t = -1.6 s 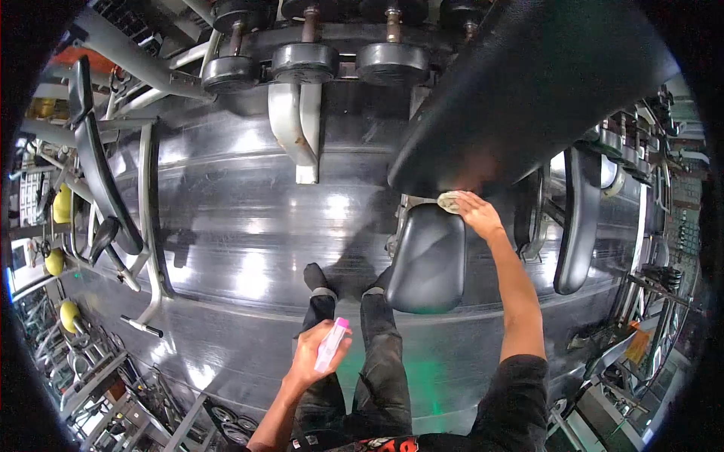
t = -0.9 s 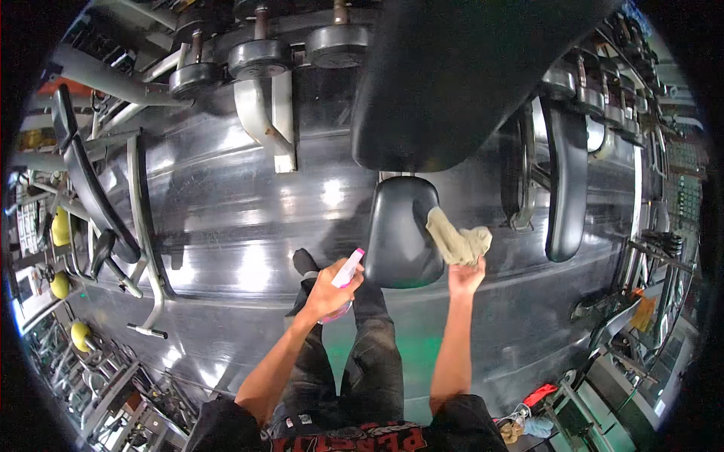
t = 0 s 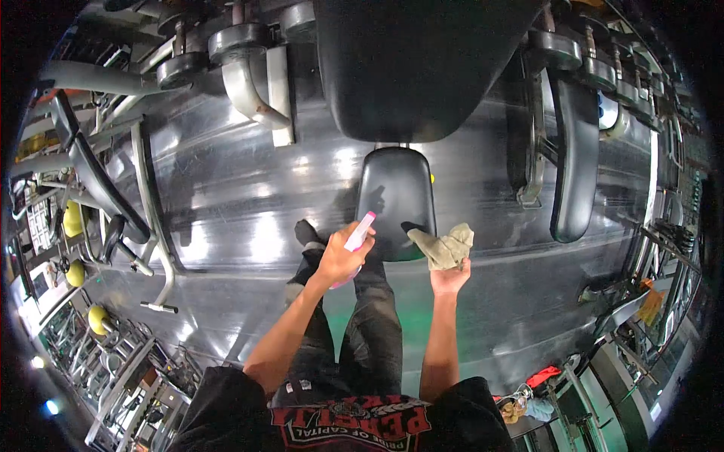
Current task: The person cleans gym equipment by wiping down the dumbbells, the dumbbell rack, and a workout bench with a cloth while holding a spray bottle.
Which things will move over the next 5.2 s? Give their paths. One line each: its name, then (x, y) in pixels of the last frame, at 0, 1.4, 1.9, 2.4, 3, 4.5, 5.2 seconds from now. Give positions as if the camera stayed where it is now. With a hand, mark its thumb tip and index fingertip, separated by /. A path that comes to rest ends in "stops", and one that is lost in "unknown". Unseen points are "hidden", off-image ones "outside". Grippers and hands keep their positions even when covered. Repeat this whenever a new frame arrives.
pink and white spray bottle: (358, 236) (369, 247) (369, 252) (350, 290) stops
beige cleaning cloth: (445, 246) (451, 241) (463, 224) (468, 217) (386, 159) (424, 161) (419, 175)
left hand: (372, 240)/(370, 233) (379, 250)/(377, 245) (375, 253)/(374, 247) (358, 291)/(357, 286) (364, 300)/(364, 292) stops
right hand: (467, 256)/(459, 237) (474, 247)/(464, 229) (494, 230)/(483, 211) (498, 222)/(487, 204) (382, 170)/(377, 149) (425, 181)/(416, 160) (402, 199)/(392, 185)

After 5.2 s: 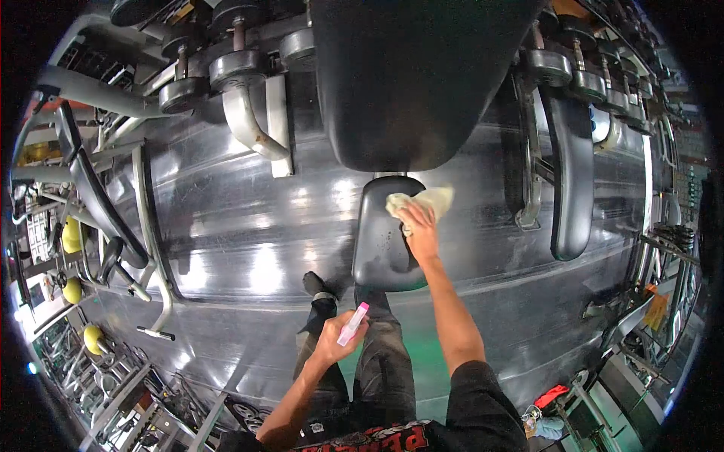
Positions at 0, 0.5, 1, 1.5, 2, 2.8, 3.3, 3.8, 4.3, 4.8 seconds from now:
pink and white spray bottle: (353, 324) (338, 331) (337, 341) (322, 345) (304, 344) (339, 315) (301, 269) (308, 258) (313, 252) (319, 264)
beige cleaning cloth: (419, 203) (406, 219) (392, 241) (374, 248) (376, 259) (432, 262) (421, 261) (447, 278) (342, 275) (420, 274)
left hand: (365, 327)/(364, 320) (348, 332)/(349, 325) (349, 344)/(350, 337) (333, 349)/(333, 343) (316, 351)/(316, 344) (348, 326)/(352, 319) (307, 283)/(312, 278) (310, 272)/(316, 268) (314, 267)/(321, 262) (321, 279)/(327, 275)
right hand: (402, 228)/(392, 214) (407, 245)/(394, 232) (399, 266)/(385, 254) (384, 274)/(371, 266) (376, 285)/(365, 274) (430, 265)/(439, 251) (399, 270)/(426, 263) (437, 281)/(458, 283) (329, 275)/(344, 272) (402, 276)/(423, 274)

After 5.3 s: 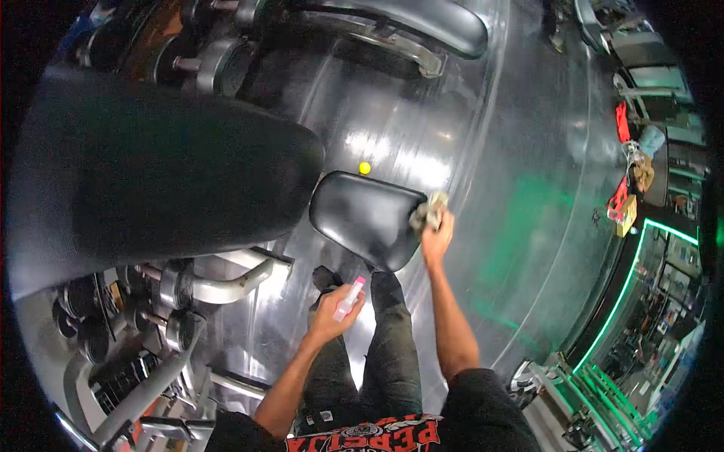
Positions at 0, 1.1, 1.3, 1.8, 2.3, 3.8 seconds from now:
pink and white spray bottle: (350, 299) (342, 328) (345, 338) (370, 400) outside (547, 126)
beige cleaning cloth: (429, 212) (415, 208) (391, 251) (437, 245) (536, 312) (568, 25)
left hand: (362, 301)/(360, 296) (356, 326)/(352, 320) (361, 334)/(357, 329) (400, 403)/(374, 390) outside (559, 104)/(552, 97)
right hand: (429, 223)/(436, 208) (413, 219)/(418, 205) (389, 250)/(387, 245) (438, 252)/(426, 234) (540, 324)/(534, 291) (583, 35)/(558, 9)

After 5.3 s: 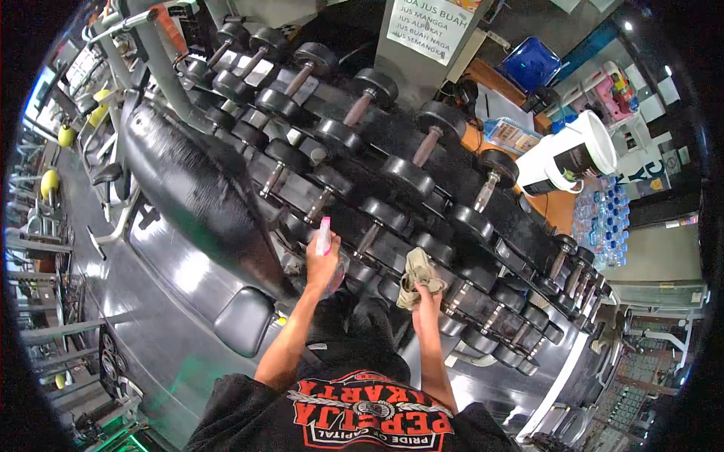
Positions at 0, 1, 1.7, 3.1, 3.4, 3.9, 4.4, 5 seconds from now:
pink and white spray bottle: (324, 240) (367, 113) (357, 128) (347, 145) (346, 146) (348, 146) (349, 148) (353, 169)
beige cleaning cloth: (417, 277) (452, 173) (379, 71) (379, 68) (384, 78) (390, 83) (366, 70) (371, 112)
left hand: (338, 236)/(334, 236) (379, 112)/(373, 115) (371, 125)/(368, 126) (360, 141)/(358, 138) (360, 143)/(358, 140) (362, 144)/(358, 143) (362, 145)/(361, 137) (368, 165)/(364, 162)
right hand: (417, 284)/(426, 266) (452, 184)/(461, 164) (389, 88)/(380, 67) (385, 77)/(382, 64) (380, 80)/(367, 76) (393, 85)/(386, 78) (366, 83)/(358, 74) (381, 108)/(377, 104)

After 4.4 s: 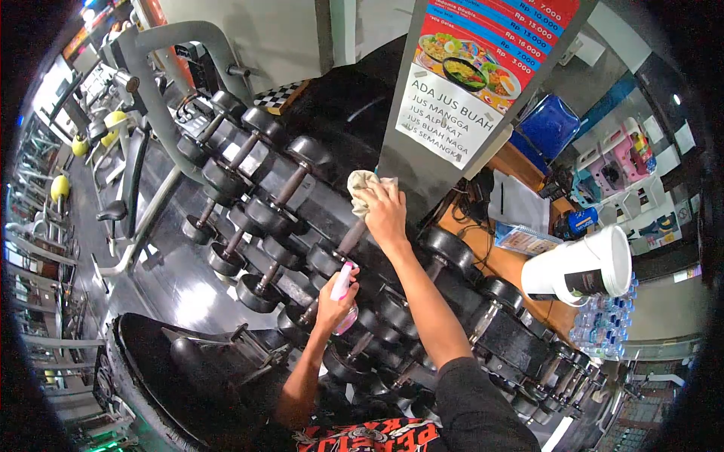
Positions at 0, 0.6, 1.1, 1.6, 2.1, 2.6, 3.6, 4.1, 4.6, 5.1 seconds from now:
pink and white spray bottle: (342, 287) (344, 313) (323, 322) (330, 320) (329, 300) (335, 287) (322, 320) (326, 345) (319, 358) (312, 362)
beige cleaning cloth: (365, 189) (372, 225) (339, 208) (358, 202) (427, 276) (395, 248) (318, 239) (336, 239) (337, 278) (317, 265)
left hand: (356, 285)/(356, 273) (360, 312)/(356, 304) (339, 318)/(336, 305) (345, 315)/(343, 304) (341, 299)/(338, 300) (346, 287)/(344, 289) (336, 316)/(334, 316) (340, 341)/(338, 339) (332, 355)/(330, 351) (327, 359)/(325, 356)
right hand: (365, 205)/(356, 194) (383, 221)/(379, 215) (344, 201)/(341, 195) (376, 204)/(368, 199) (433, 281)/(438, 267) (394, 258)/(401, 238) (329, 242)/(324, 234) (346, 242)/(345, 223) (341, 297)/(334, 284) (307, 271)/(299, 263)

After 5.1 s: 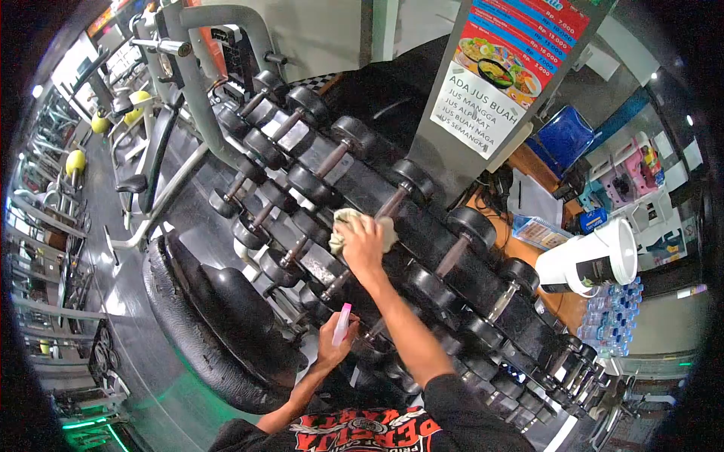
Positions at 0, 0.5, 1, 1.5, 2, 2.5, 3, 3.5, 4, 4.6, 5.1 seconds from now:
pink and white spray bottle: (342, 325) (340, 326) (349, 331) (356, 347) (364, 360) (356, 368) (349, 365) (342, 314) (346, 300) (338, 320) (339, 316)
beige cleaning cloth: (356, 229) (338, 225) (373, 279) (407, 315) (425, 344) (426, 348) (431, 357) (413, 339) (376, 291) (326, 251) (365, 276)
left hand: (357, 323)/(354, 321) (354, 323)/(351, 320) (364, 332)/(361, 327) (370, 350)/(368, 346) (380, 365)/(379, 361) (376, 370)/(373, 366) (366, 365)/(362, 362) (351, 311)/(348, 313) (353, 299)/(350, 299) (347, 320)/(344, 320) (350, 317)/(347, 317)
right hand: (346, 234)/(340, 226) (340, 223)/(338, 220) (381, 278)/(388, 267) (412, 319)/(419, 303) (429, 349)/(436, 336) (430, 354)/(441, 339) (433, 364)/(442, 349) (415, 343)/(420, 332) (382, 306)/(381, 289) (330, 243)/(330, 242) (371, 277)/(372, 268)

